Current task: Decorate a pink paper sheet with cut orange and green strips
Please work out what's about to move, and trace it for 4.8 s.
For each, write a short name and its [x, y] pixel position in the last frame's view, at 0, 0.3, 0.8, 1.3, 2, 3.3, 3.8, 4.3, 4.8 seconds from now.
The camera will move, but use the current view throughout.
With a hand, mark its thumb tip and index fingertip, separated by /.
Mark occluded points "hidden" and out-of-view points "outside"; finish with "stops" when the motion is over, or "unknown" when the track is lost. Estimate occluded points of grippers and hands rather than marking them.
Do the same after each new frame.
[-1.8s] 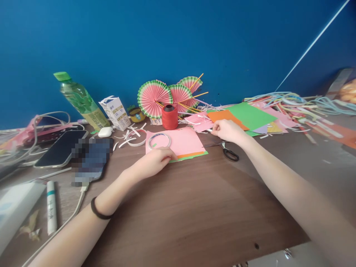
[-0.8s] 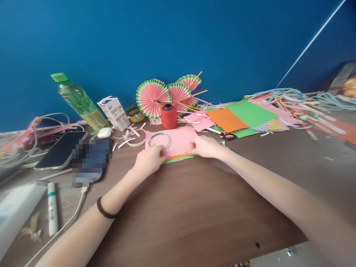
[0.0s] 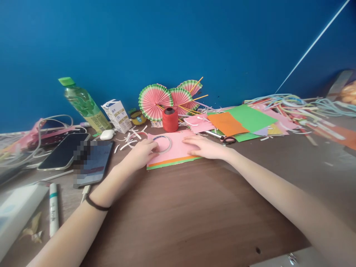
pink paper sheet with orange and green edging: [175, 149] [175, 151] [181, 158] stops
thin white tape roll: [161, 144] [147, 137] [139, 136] [133, 136] stops
orange paper sheet: [227, 124] [227, 124] [227, 124] [227, 124] [227, 124] [227, 124] [225, 124] [255, 112] [266, 113]
green paper sheet: [251, 118] [251, 118] [251, 118] [251, 118] [251, 118] [251, 118] [251, 118] [251, 118] [235, 106]
left hand: [155, 153]/[157, 153] [146, 145]/[146, 146] [140, 141]/[143, 138] [159, 158]/[162, 159] [159, 152]/[151, 143] [161, 164]/[167, 150] stops
right hand: [189, 152]/[183, 142] [191, 157]/[184, 144] [194, 153]/[188, 145] [192, 148]/[188, 135] [192, 148]/[188, 137] [247, 125]/[249, 124] [231, 133]/[230, 125] [236, 127]/[236, 125] [237, 113]/[235, 115]

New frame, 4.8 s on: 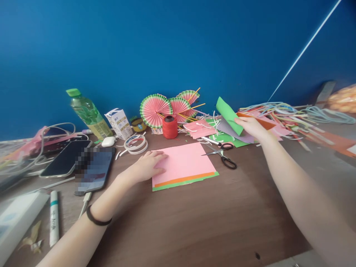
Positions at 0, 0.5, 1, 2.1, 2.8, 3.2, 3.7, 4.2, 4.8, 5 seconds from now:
black-handled scissors: [220, 151] [220, 151] [221, 152] [216, 133] [205, 140] [202, 137] [190, 138] stops
orange paper sheet: [260, 121] [247, 131] stops
green paper sheet: [230, 116] hidden [159, 143] [148, 126] [139, 123] [137, 122] [146, 127] [149, 129] stops
left hand: [163, 169]/[168, 157] [165, 147]/[170, 142] [153, 147]/[151, 141] [140, 138]/[139, 138] [130, 135]/[131, 132] [129, 135]/[129, 132] [136, 139]/[136, 138] [140, 139]/[140, 138] stops
right hand: [234, 120]/[231, 122] [210, 125]/[199, 129] [230, 149]/[225, 147] [217, 131]/[209, 134] [213, 142]/[201, 140] [203, 142]/[195, 139] [192, 150]/[189, 147] stops

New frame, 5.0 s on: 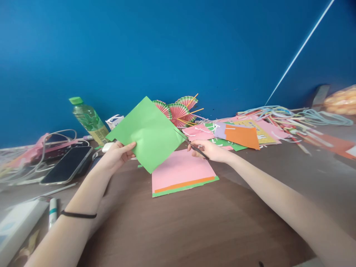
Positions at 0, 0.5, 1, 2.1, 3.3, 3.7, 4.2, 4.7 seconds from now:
green paper sheet: [148, 134] [148, 134] [149, 136] [158, 146] [158, 145] [159, 146] [165, 156] [167, 159]
left hand: [139, 145]/[138, 145] [138, 145]/[136, 147] [139, 146]/[137, 146] [148, 153]/[147, 154] [148, 153]/[149, 152] [149, 154]/[149, 152] [153, 159]/[154, 154] [155, 161]/[154, 163]
right hand: [191, 155]/[190, 153] [192, 154]/[192, 152] [191, 155]/[192, 155] [188, 156]/[193, 156] [187, 157]/[194, 156] stops

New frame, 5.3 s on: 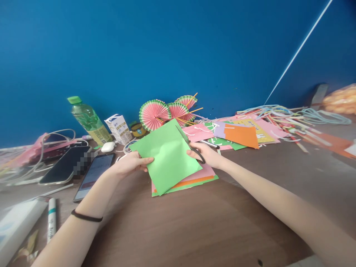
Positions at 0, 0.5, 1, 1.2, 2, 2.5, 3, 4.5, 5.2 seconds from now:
black-handled scissors: [189, 145] [189, 145] [190, 145] [190, 145] [190, 145] [190, 145] [196, 139] [185, 166] [187, 165]
green paper sheet: [167, 156] [167, 156] [171, 164] [174, 169] [173, 167] [173, 168] [157, 142] [152, 131] [152, 132]
left hand: [156, 160]/[156, 159] [156, 161]/[156, 158] [159, 165]/[157, 167] [160, 167]/[158, 170] [161, 168]/[155, 173] [161, 167]/[160, 168] [149, 150]/[149, 146] [146, 144]/[145, 142] [147, 144]/[145, 142]
right hand: [185, 155]/[191, 155] [185, 156]/[195, 155] [186, 153]/[196, 154] [186, 152]/[198, 153] [184, 153]/[199, 152] [185, 151]/[198, 153] [190, 143]/[193, 146] [186, 177]/[189, 176] [188, 177]/[190, 175]

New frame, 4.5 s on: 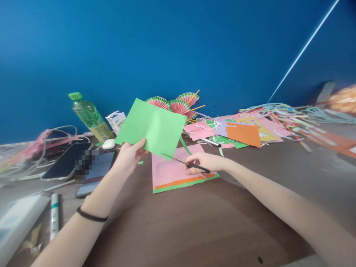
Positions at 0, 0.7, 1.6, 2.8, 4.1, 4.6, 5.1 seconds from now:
black-handled scissors: [186, 163] [188, 162] [188, 163] [181, 158] [183, 156] [200, 161] [205, 160]
green paper sheet: [153, 128] [153, 129] [136, 120] [157, 128] [143, 131] [133, 130] hidden
left hand: [147, 141]/[146, 139] [147, 141]/[145, 139] [137, 137]/[134, 134] [157, 144]/[155, 141] [147, 141]/[145, 137] [135, 140]/[132, 136] unknown
right hand: [187, 175]/[190, 174] [188, 175]/[191, 173] [187, 174]/[191, 173] [177, 163]/[176, 166] [176, 164]/[181, 165] [212, 167]/[200, 162] [220, 162]/[205, 159]

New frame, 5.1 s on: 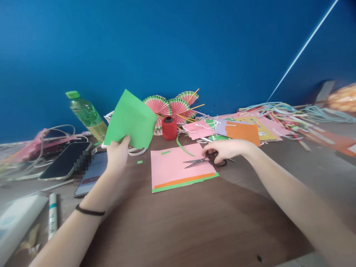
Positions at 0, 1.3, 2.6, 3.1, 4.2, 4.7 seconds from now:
pink paper sheet with orange and green edging: [181, 168] [181, 167] [176, 156] stops
long green paper strip: [181, 145] [181, 145] [183, 143] [183, 150] [189, 171] [181, 179]
short green paper strip: [165, 152] hidden hidden [166, 157] [162, 162] [163, 162]
right hand: [219, 161]/[204, 158] [236, 124]/[235, 120] [190, 148]/[187, 151] [190, 154]/[189, 158] [206, 172]/[219, 173] [201, 175]/[205, 175]

